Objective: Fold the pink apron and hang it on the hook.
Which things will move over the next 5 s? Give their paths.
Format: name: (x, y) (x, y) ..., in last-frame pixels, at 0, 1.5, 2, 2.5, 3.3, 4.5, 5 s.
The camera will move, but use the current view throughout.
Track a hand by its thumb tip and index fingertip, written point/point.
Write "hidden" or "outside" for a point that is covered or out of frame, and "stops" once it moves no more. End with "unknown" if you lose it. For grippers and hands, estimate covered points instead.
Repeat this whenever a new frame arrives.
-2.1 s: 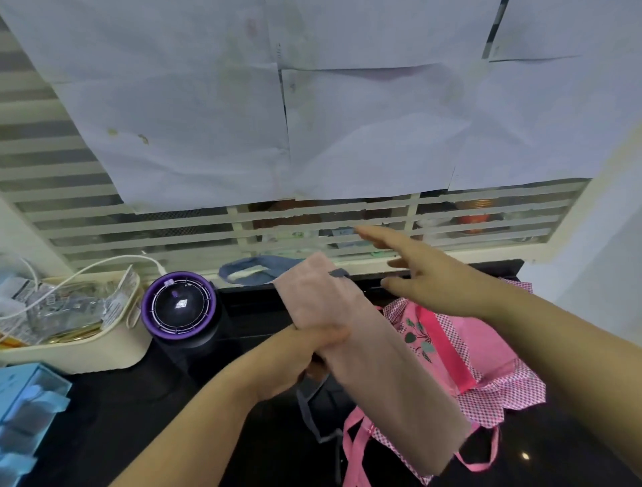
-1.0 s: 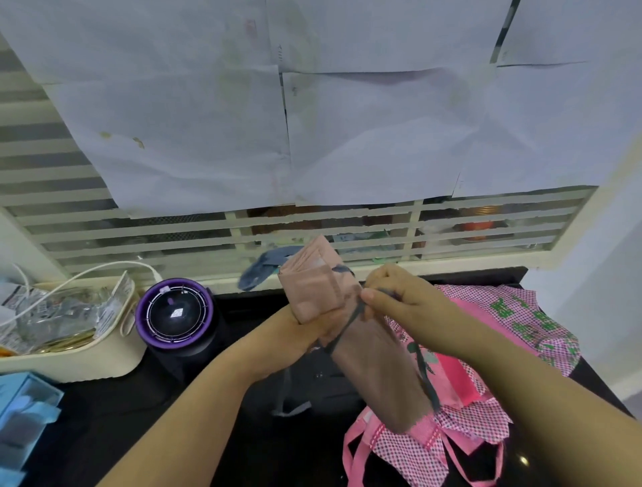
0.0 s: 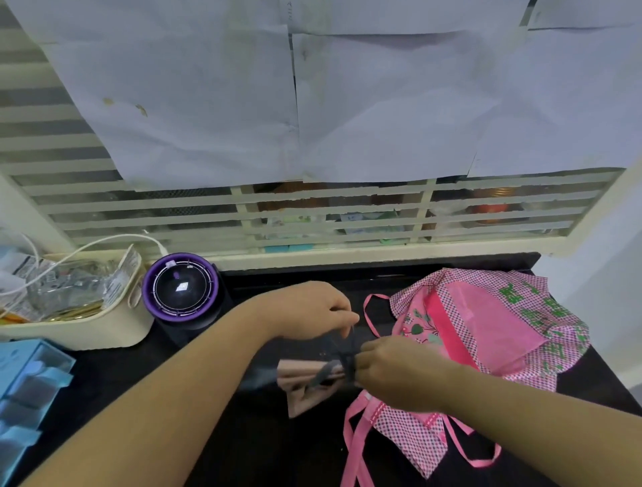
pale pink apron with gray straps: (326, 380) (349, 355) (344, 405) (345, 385) (344, 383) (347, 385) (351, 384)
left hand: (362, 312)/(349, 334) (347, 303)/(367, 329) (360, 375)/(359, 374) (355, 369)/(364, 333) (347, 325)/(356, 348) (326, 373)/(335, 362) (328, 370)/(335, 366)
right hand: (367, 388)/(367, 387) (400, 364)/(387, 372) (394, 353)/(383, 366) (367, 356)/(361, 365) (343, 359)/(336, 329) (336, 375)/(347, 389) (340, 368)/(334, 384)

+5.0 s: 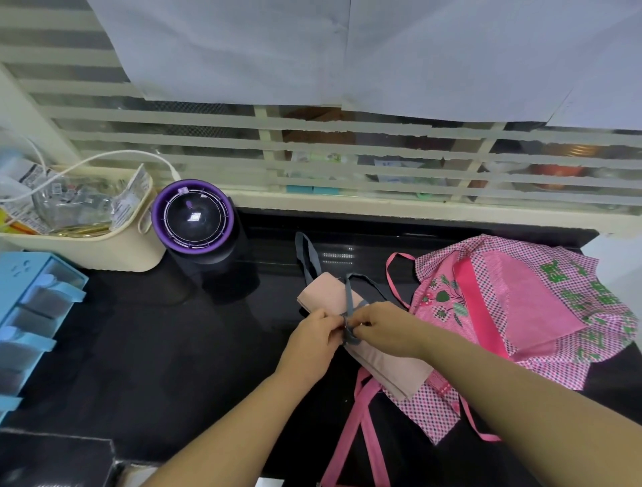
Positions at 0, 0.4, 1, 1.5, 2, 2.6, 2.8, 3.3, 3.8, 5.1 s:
pale pink apron with gray straps: (365, 341) (365, 336) (365, 339) (367, 327) (367, 331) (358, 341) (360, 340) (373, 333) (390, 340) (347, 360)
left hand: (343, 324)/(350, 321) (318, 339)/(324, 362) (292, 379)/(279, 407) (272, 346)/(275, 363) (289, 354)/(285, 361) (341, 333)/(331, 328) (340, 339)/(330, 326) (335, 342)/(335, 341) (342, 345)/(349, 348) (323, 340)/(319, 356)
right hand: (356, 324)/(347, 339) (380, 304)/(390, 318) (397, 291)/(398, 306) (414, 289)/(411, 290) (404, 284)/(397, 301) (328, 322)/(338, 301) (337, 319)/(347, 298) (400, 281)/(394, 286) (428, 296)/(412, 294) (378, 327)/(383, 331)

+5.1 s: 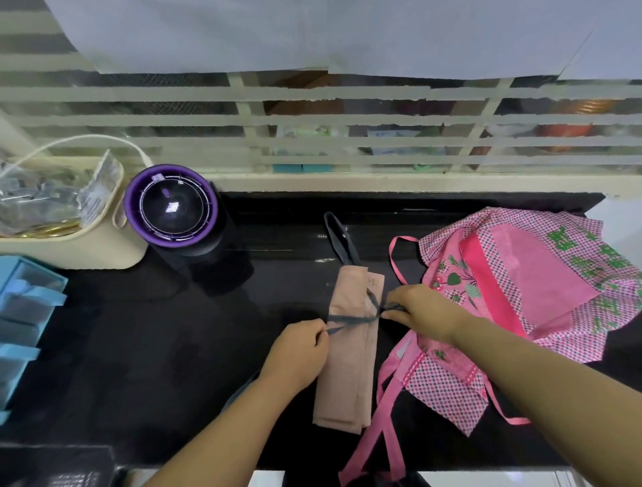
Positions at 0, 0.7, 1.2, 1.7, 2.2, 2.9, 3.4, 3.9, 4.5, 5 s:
pale pink apron with gray straps: (350, 346) (356, 346) (365, 343) (376, 332) (365, 339) (386, 281) (360, 340) stops
left hand: (323, 328)/(320, 345) (337, 333)/(327, 351) (332, 346)/(327, 355) (367, 328)/(357, 345) (360, 309)/(364, 319) (353, 275)/(345, 294) (350, 266)/(351, 293) (401, 313)/(401, 325) (374, 281)/(387, 301) (383, 305)/(380, 303)
right hand: (380, 311)/(385, 314) (389, 299)/(387, 290) (390, 307)/(358, 287) (399, 315)/(376, 280) (397, 319)/(385, 287) (396, 249)/(370, 253) (377, 341)/(356, 347) (380, 277)/(369, 273) (396, 302)/(398, 294) (376, 297)/(377, 319)

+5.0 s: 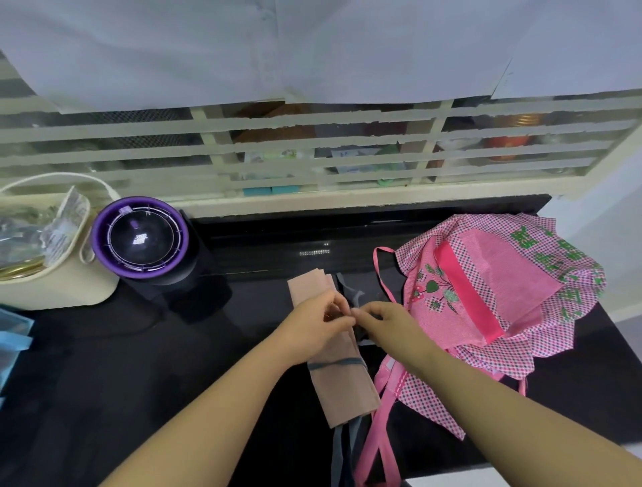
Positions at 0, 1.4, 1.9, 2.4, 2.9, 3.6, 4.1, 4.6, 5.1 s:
pale pink apron with gray straps: (334, 351) (335, 337) (338, 348) (339, 335) (336, 331) (340, 336) stops
left hand: (356, 316)/(354, 315) (353, 312)/(353, 303) (358, 322)/(370, 315) (340, 317)/(347, 296) (321, 321)/(320, 322) (372, 331)/(368, 333) (354, 316)/(357, 332) (349, 319)/(341, 311) (328, 331)/(343, 333)
right hand: (350, 309)/(352, 330) (367, 302)/(383, 307) (373, 271)/(360, 246) (354, 321)/(358, 332) (370, 319)/(380, 341) (362, 306)/(371, 326) (359, 328)/(348, 316) (347, 323)/(348, 319) (344, 313)/(347, 319)

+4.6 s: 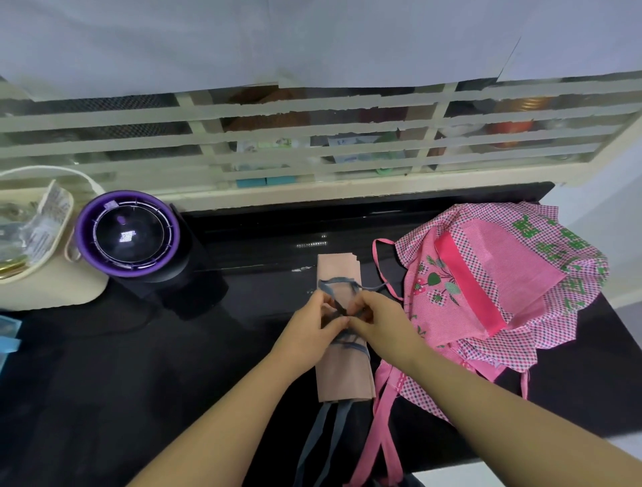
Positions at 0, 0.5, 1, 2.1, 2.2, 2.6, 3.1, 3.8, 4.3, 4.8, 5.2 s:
pale pink apron with gray straps: (344, 331) (343, 331) (342, 330) (333, 318) (329, 314) (308, 245) hidden hidden hidden hidden hidden
left hand: (349, 315)/(340, 307) (327, 328)/(343, 329) (334, 325)/(331, 330) (306, 379)/(305, 339) (285, 349)/(290, 315) outside unknown
right hand: (346, 319)/(348, 315) (344, 309)/(347, 315) (360, 316)/(358, 316) (344, 357)/(325, 353) (339, 338)/(322, 335) (312, 190)/(282, 175) unknown

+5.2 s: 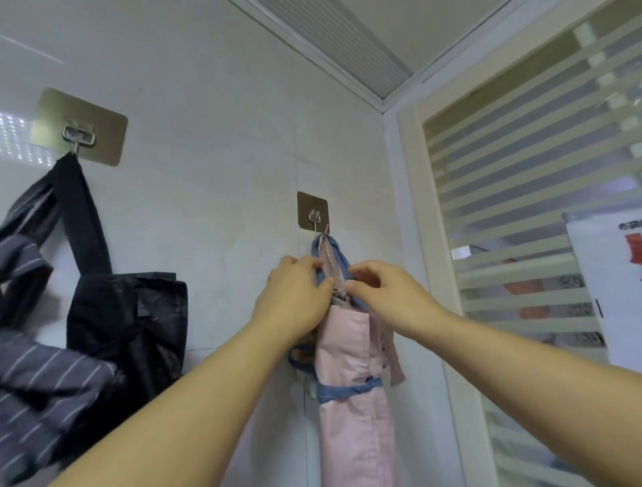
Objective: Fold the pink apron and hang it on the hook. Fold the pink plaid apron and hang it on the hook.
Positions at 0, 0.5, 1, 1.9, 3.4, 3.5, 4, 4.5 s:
pale pink apron with gray straps: (353, 397) (381, 448) hidden hidden hidden hidden hidden hidden
left hand: (330, 276)/(322, 262) outside unknown
right hand: (344, 280)/(341, 268) outside unknown

